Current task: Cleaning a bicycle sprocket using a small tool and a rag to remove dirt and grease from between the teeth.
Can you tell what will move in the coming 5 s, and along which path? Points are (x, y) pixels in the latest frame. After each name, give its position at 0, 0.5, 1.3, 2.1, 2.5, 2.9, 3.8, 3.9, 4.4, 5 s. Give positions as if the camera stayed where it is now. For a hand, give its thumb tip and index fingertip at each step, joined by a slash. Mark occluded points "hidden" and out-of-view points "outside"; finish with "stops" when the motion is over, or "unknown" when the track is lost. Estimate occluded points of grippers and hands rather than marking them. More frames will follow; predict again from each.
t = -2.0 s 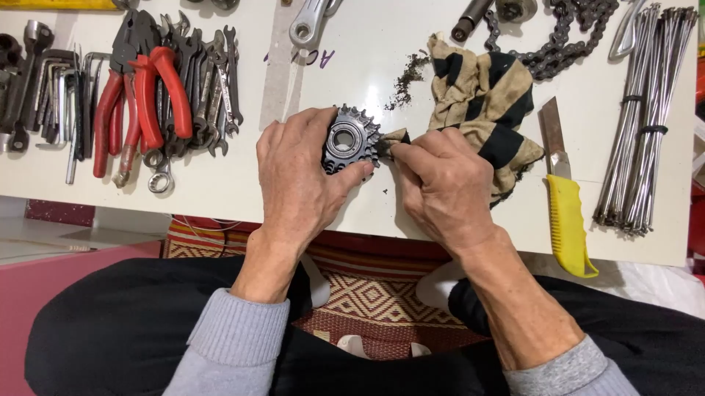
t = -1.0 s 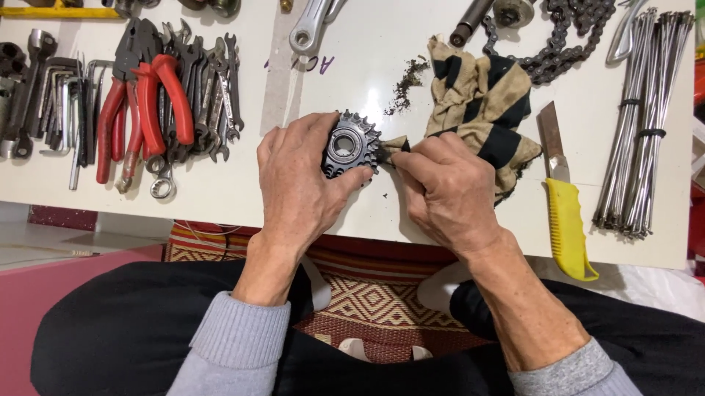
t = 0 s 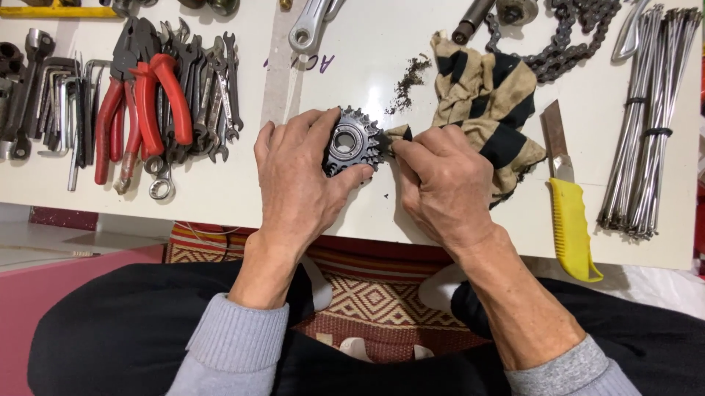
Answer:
beige and black striped rag: (483, 112) (479, 115) (480, 115) (479, 124) (482, 125) (482, 121) (477, 127) (476, 127) (477, 129) (483, 128)
right hand: (403, 153)/(397, 147) (402, 157)/(395, 153) (405, 156)/(399, 149) (403, 162)/(398, 159) (402, 162)/(401, 164) (403, 164)/(396, 159) (398, 168)/(393, 160) (399, 169)/(393, 162) (399, 168)/(393, 161) (407, 167)/(401, 162)

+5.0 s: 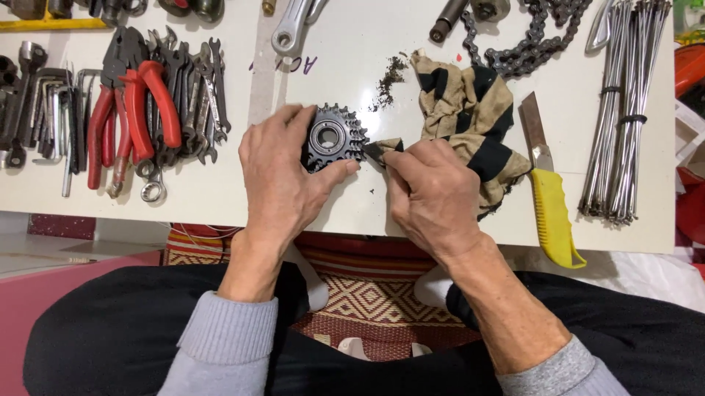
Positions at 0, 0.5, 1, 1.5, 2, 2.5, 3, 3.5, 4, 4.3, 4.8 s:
left hand: (359, 169)/(315, 110) (356, 174)/(322, 117) (356, 170)/(323, 115) (356, 180)/(313, 100) (350, 173)/(321, 115) (342, 173)/(316, 104) (350, 170)/(321, 114) stops

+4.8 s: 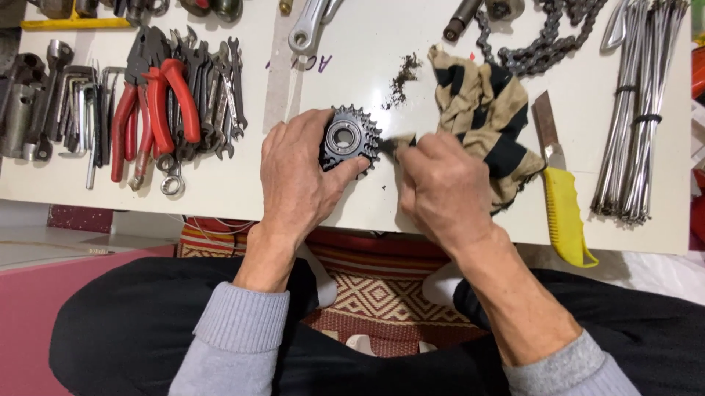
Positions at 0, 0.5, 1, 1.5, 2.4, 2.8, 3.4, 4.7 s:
right hand: (404, 150)/(406, 159) (406, 161)/(403, 162) (411, 173)/(400, 169) (404, 162)/(399, 161) (410, 155)/(405, 154) stops

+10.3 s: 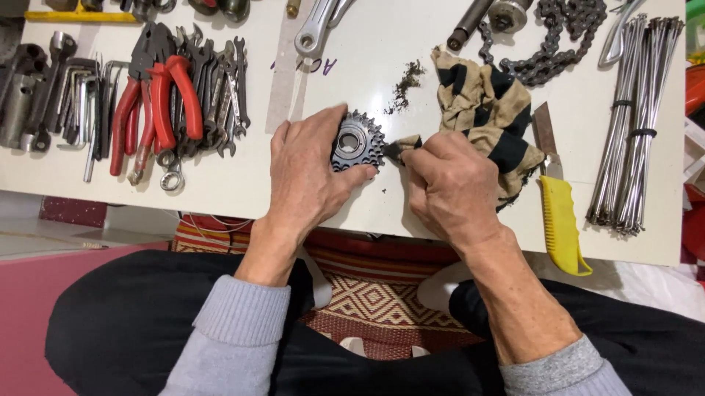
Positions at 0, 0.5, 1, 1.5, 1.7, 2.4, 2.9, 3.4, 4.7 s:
right hand: (416, 159)/(409, 161) (411, 157)/(401, 150) (413, 160)/(401, 158) (427, 161)/(417, 157) (415, 152)/(410, 152) (408, 159)/(400, 156) (416, 149)/(409, 150) (411, 152)/(402, 149) (410, 153)/(403, 152)

